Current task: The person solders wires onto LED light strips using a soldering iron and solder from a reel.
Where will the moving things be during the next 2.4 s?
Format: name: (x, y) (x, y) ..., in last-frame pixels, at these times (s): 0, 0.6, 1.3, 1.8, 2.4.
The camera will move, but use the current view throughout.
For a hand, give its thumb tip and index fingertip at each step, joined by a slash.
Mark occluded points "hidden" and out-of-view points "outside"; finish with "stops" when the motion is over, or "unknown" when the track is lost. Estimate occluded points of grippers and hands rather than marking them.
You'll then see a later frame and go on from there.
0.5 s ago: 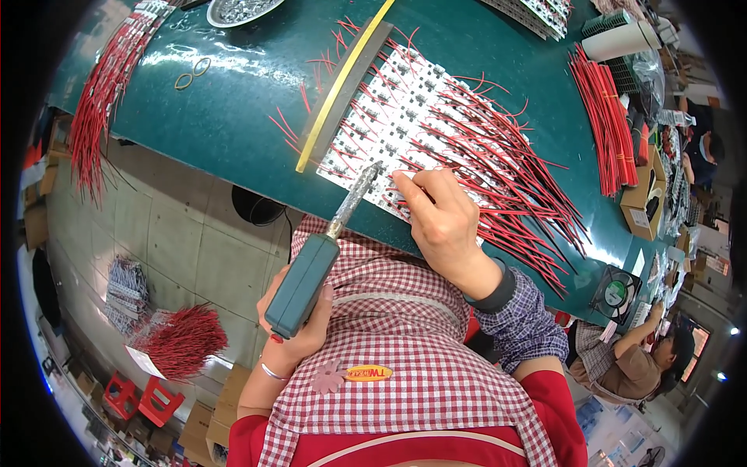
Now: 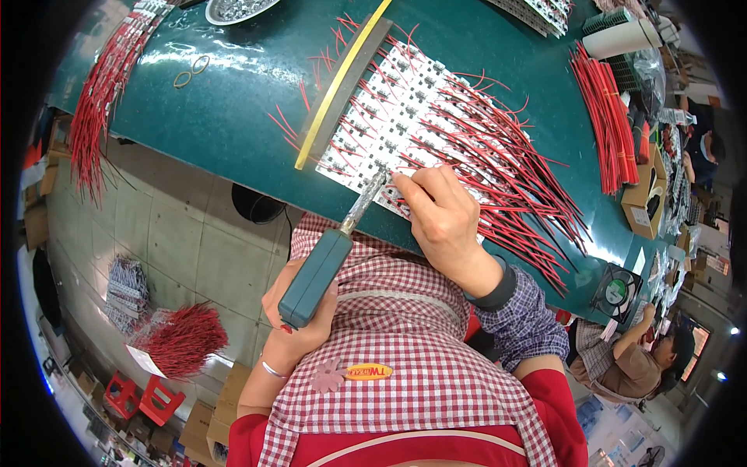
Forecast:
teal-handled soldering iron: (327, 256) (314, 267) (328, 259) (304, 264) (304, 259)
left hand: (329, 288)/(324, 274) (321, 297)/(317, 284) (328, 289)/(324, 278) (318, 297)/(313, 286) (317, 293)/(311, 284)

